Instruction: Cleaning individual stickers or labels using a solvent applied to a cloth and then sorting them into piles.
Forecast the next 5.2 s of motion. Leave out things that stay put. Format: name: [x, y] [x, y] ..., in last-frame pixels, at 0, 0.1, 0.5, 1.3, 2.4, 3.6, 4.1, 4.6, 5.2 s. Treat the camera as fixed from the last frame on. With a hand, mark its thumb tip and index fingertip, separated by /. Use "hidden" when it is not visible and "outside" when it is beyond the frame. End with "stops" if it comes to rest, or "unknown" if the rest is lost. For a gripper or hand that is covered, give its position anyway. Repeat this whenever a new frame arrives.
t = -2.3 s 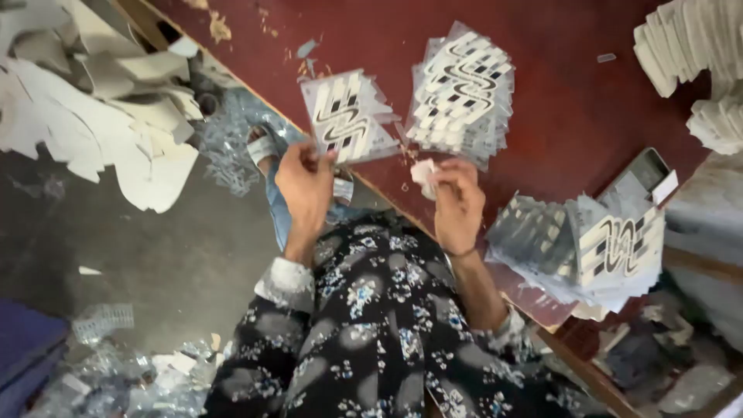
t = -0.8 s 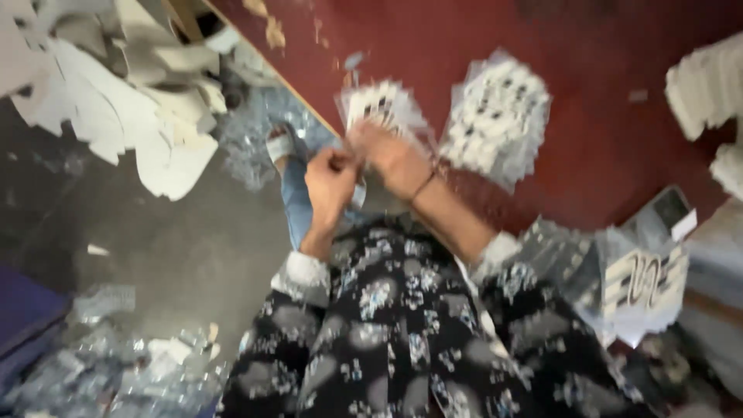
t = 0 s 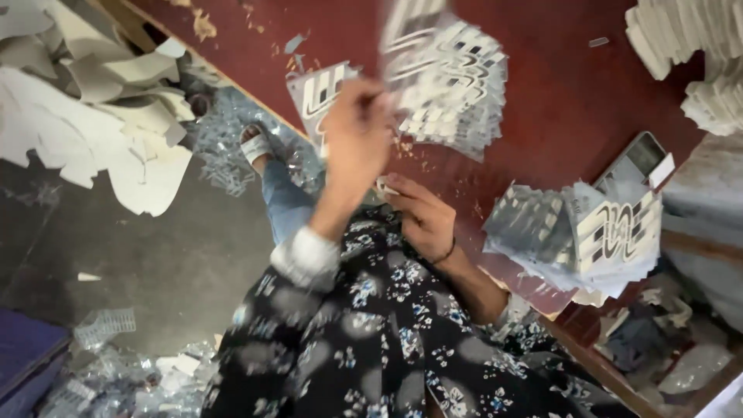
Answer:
small white cloth: [384, 186] hidden hidden hidden [404, 172] hidden [407, 187] [337, 123] [367, 150]
black and white printed clear sticker: [412, 49] [453, 62] [453, 62] [453, 62] hidden hidden hidden hidden hidden
black and white printed clear sticker: [322, 102] [322, 102] [338, 107] [341, 101] [459, 67] [459, 67] hidden hidden hidden
black and white printed clear sticker: hidden hidden hidden hidden [334, 107] [347, 111] [417, 54] [457, 65] [457, 65]
black and white printed clear sticker: hidden hidden hidden hidden hidden hidden [326, 100] [344, 106] [341, 112]
left hand: [387, 99]/[382, 95] [407, 101]/[395, 94] [323, 145]/[313, 139] [316, 137]/[312, 136] [333, 127]/[319, 110] [319, 134]/[312, 137] [374, 92]/[370, 93] [322, 143]/[315, 142] [317, 147]/[310, 148]
right hand: [408, 206]/[388, 191] [409, 207]/[392, 194] [353, 154]/[330, 126] [377, 140]/[363, 125] [421, 197]/[407, 181] [375, 158]/[355, 140] [431, 211]/[415, 185] [353, 149]/[338, 126] [363, 145]/[353, 125]

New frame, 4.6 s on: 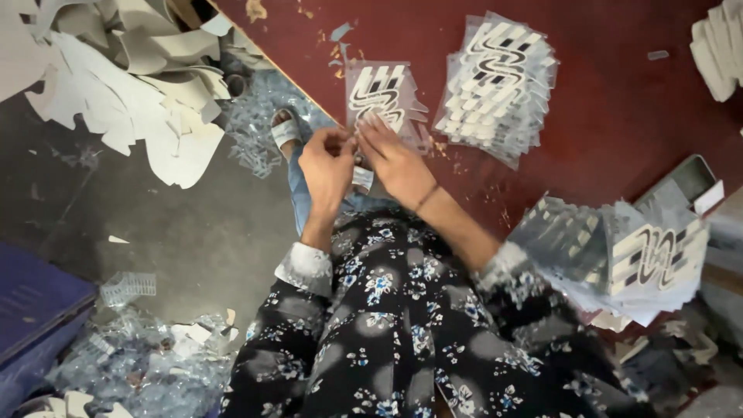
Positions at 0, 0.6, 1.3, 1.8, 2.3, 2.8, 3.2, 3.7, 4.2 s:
small white cloth: [369, 118] [396, 148] [428, 183] [418, 170] [425, 178] [433, 186] [420, 147] [165, 2] outside
black and white printed clear sticker: [377, 102] [373, 108] [365, 102] [505, 64] [505, 64] hidden hidden hidden hidden
black and white printed clear sticker: hidden hidden hidden [372, 108] [379, 112] [442, 56] [501, 70] stops
left hand: [352, 138]/[345, 136] [346, 141]/[339, 142] [336, 122]/[335, 118] [356, 119]/[338, 106] [345, 131]/[338, 131] [388, 105]/[383, 84] outside outside outside
right hand: [382, 146]/[370, 122] [392, 142]/[384, 122] [449, 200]/[436, 179] [432, 183]/[421, 165] [371, 109]/[362, 90] [454, 212]/[445, 184] [433, 157]/[429, 139] outside outside

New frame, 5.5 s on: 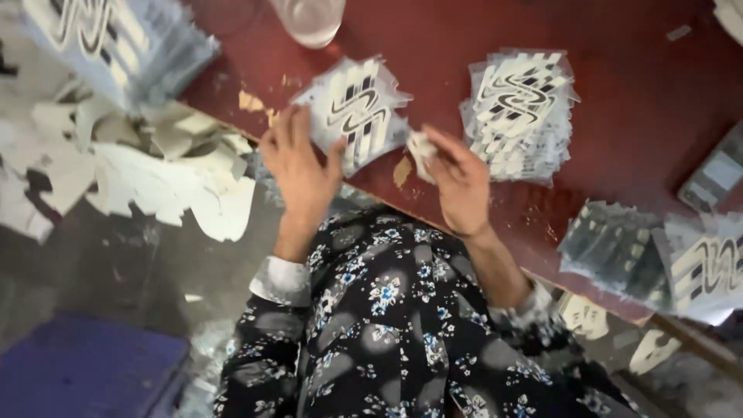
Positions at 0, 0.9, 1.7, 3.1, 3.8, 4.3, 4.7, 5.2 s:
small white cloth: [421, 154] hidden [392, 157] [469, 219] [419, 33] [279, 17] [274, 10] [362, 37]
clear plastic bottle with white cap: [308, 16] [308, 16] [308, 16] [308, 16] outside outside outside outside
black and white printed clear sticker: [355, 115] [346, 96] [369, 128] [521, 110] stops
left hand: [342, 143]/[306, 107] [351, 157]/[324, 118] [344, 114]/[332, 83] [453, 92]/[416, 46] outside outside outside outside
right hand: [430, 161]/[428, 131] [367, 116]/[359, 85] [404, 172]/[387, 153] [483, 224]/[478, 211] [430, 52]/[439, 9] [320, 7]/outside [289, 15]/outside [383, 58]/[387, 17]

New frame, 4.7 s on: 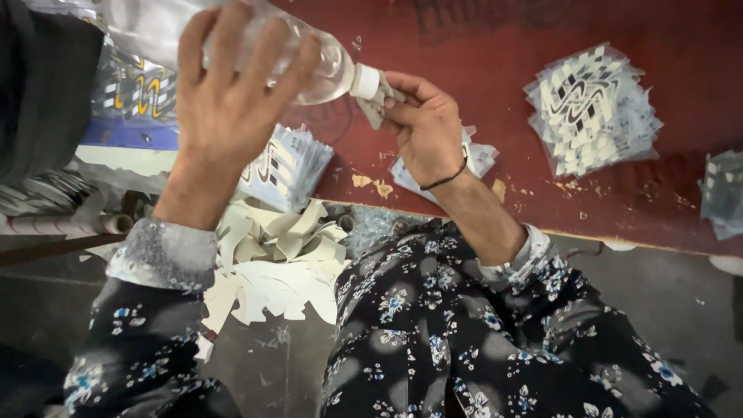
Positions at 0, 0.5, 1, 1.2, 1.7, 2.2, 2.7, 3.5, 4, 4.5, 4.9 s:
small white cloth: [377, 102] [441, 93] [439, 104] [438, 107] [436, 114] [507, 192] [478, 171] [496, 173] [509, 174] [555, 184] [517, 180]
clear plastic bottle with white cap: [241, 49] [333, 74] [358, 95] stops
black and white printed clear sticker: [437, 160] [437, 160] [438, 157] [439, 161] [438, 162] [521, 112] [585, 97] [585, 97] [585, 97] [585, 97] hidden
black and white printed clear sticker: hidden hidden hidden hidden hidden [430, 141] [443, 158] [439, 156] [445, 167] [512, 120] [591, 97]
left hand: [291, 72]/[292, 48] [360, 96]/[302, 51] [413, 158]/[394, 141] [414, 156]/[407, 152] [410, 153]/[402, 150] [486, 113]/[483, 103] [408, 179]/[391, 163] [409, 166]/[397, 155] [412, 174]/[410, 166] [472, 131]/[477, 102] [422, 149]/[391, 135]
right hand: [387, 101]/[384, 76] [460, 100]/[456, 73] [474, 160]/[467, 150] [460, 184]/[437, 171] [451, 158]/[431, 145] [540, 209]/[513, 196] [495, 184]/[478, 172] [462, 190]/[447, 169] [532, 186]/[509, 176] [586, 196]/[568, 183] [544, 186]/[529, 172]

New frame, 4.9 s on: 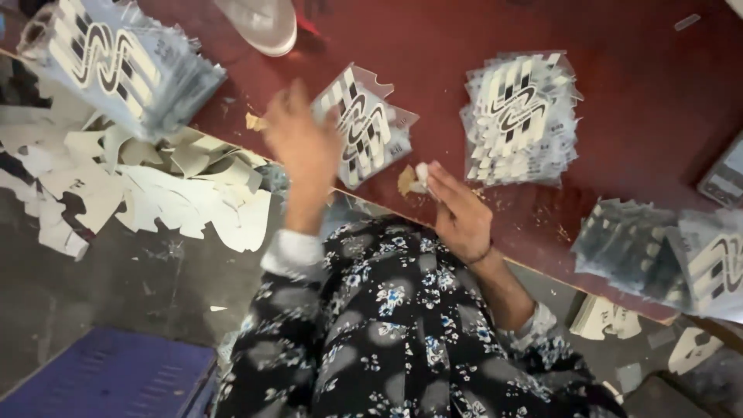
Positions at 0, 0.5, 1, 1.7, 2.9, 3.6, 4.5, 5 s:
small white cloth: [420, 178] [420, 183] [420, 188] hidden [485, 201] hidden [409, 182] [427, 196]
black and white printed clear sticker: [358, 124] [370, 125] [388, 118] [520, 109] [520, 109] hidden hidden hidden
black and white printed clear sticker: hidden hidden hidden [357, 132] [402, 120] [522, 113] [522, 113] hidden
black and white printed clear sticker: hidden hidden hidden hidden [356, 100] [356, 118] [354, 118] [508, 117]
left hand: [333, 110]/[298, 81] [327, 116]/[321, 108] [348, 113]/[347, 105] [321, 140]/[306, 110] [373, 121]/[380, 103] [315, 130]/[307, 110] [316, 135]/[311, 116] [375, 131]/[365, 106]
right hand: [445, 191]/[433, 174] [350, 139]/[332, 115] [445, 207]/[423, 185] [363, 153]/[352, 130] [504, 221]/[494, 207] [356, 149]/[341, 122] [433, 207]/[411, 183] [449, 215]/[426, 198]

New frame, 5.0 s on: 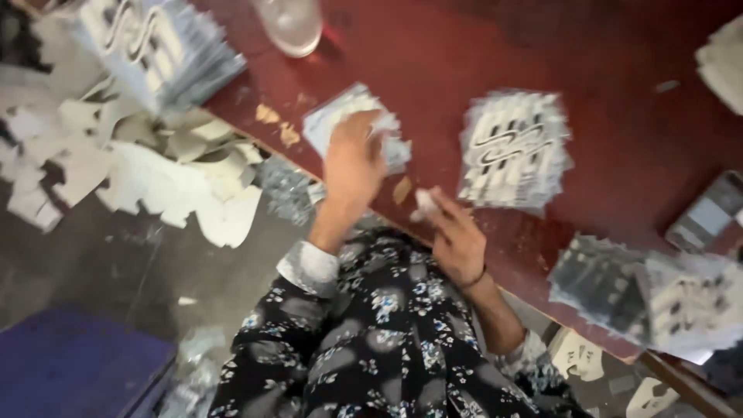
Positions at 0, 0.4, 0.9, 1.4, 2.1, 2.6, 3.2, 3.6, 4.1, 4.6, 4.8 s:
small white cloth: [424, 206] [421, 193] [417, 178] [414, 165] [446, 189] [411, 212] [418, 211] [422, 210] [428, 209] [426, 202] [408, 174]
black and white printed clear sticker: [352, 124] [353, 131] [357, 114] [359, 130] [353, 118] [507, 140] [507, 140] [507, 140] [507, 140] hidden hidden
black and white printed clear sticker: hidden hidden hidden hidden hidden [334, 127] [342, 128] [349, 129] [358, 112] [519, 125] [519, 125]
left hand: [384, 136]/[379, 111] [339, 137]/[327, 102] [334, 132]/[319, 103] [326, 132]/[314, 94] [325, 115]/[324, 103] [378, 125]/[366, 97] [322, 126]/[308, 105] [316, 123]/[308, 110] [320, 127]/[331, 104] [475, 89]/[468, 73] [322, 121]/[308, 95]
right hand: [442, 226]/[423, 207] [377, 137]/[374, 115] [351, 182]/[336, 158] [428, 192]/[416, 166] [453, 211]/[450, 191] [432, 228]/[418, 210] [363, 117]/[351, 91] [376, 174]/[360, 149] [451, 228]/[435, 211] [443, 237]/[434, 210] [420, 194]/[411, 175]

